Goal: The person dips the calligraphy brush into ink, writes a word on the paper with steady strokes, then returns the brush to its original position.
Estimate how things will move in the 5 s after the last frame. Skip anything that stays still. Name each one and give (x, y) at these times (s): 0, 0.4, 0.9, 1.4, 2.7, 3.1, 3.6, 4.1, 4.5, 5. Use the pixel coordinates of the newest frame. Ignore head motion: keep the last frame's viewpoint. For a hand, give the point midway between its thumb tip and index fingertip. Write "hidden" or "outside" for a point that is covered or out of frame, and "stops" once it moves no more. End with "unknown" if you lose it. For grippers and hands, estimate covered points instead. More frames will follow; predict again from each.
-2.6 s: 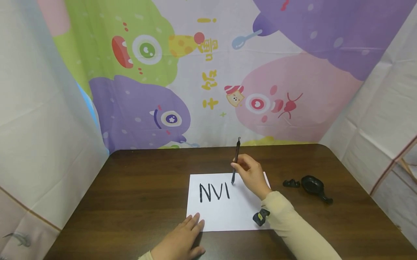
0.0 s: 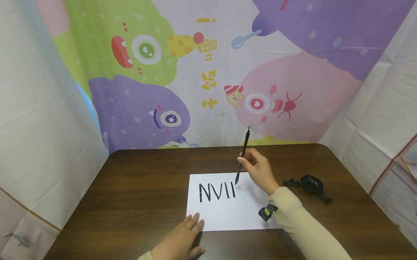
black calligraphy brush: (242, 156) (239, 155) (239, 156) (239, 157) (236, 164) (234, 167) (230, 170) (240, 161) (253, 152) (256, 153)
right hand: (236, 156) (233, 155) (232, 156) (233, 157) (230, 165) (228, 168) (225, 170) (234, 160) (246, 152) (248, 153)

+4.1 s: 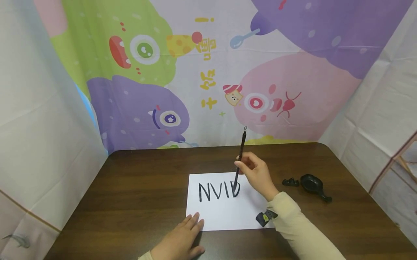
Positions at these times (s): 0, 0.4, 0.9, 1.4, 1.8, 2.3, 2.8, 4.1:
black calligraphy brush: (240, 160) (252, 152) (255, 153) (253, 155) (252, 157) (251, 158) (251, 159) (249, 163)
right hand: (233, 160) (245, 152) (247, 152) (245, 155) (244, 156) (244, 157) (243, 158) (242, 162)

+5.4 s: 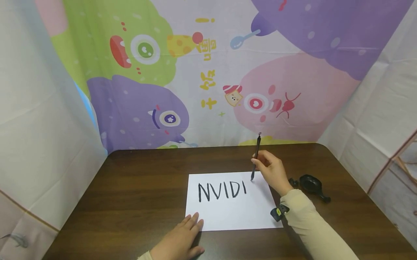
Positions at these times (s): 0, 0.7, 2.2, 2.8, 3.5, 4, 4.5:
black calligraphy brush: (256, 157) (254, 160) (253, 166) (263, 154) (263, 156) (264, 158) (265, 162)
right hand: (249, 157) (247, 160) (246, 166) (254, 155) (255, 156) (256, 158) (257, 162)

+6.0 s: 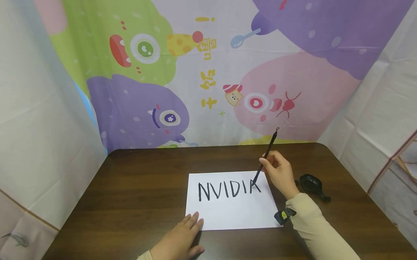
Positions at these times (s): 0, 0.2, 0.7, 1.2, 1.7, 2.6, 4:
black calligraphy brush: (265, 157) (265, 158) (265, 159) (266, 159) (269, 156) (296, 141) (289, 165)
right hand: (257, 157) (257, 158) (257, 158) (258, 158) (261, 156) (286, 137) (282, 156)

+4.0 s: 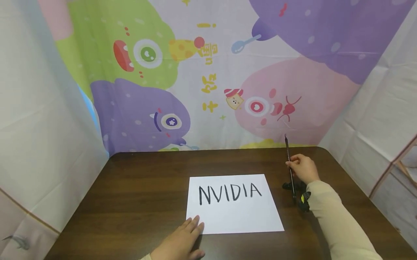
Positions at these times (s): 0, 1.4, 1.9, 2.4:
black calligraphy brush: (290, 168) (288, 176) (288, 178) hidden
right hand: (283, 159) (280, 168) (280, 169) unknown

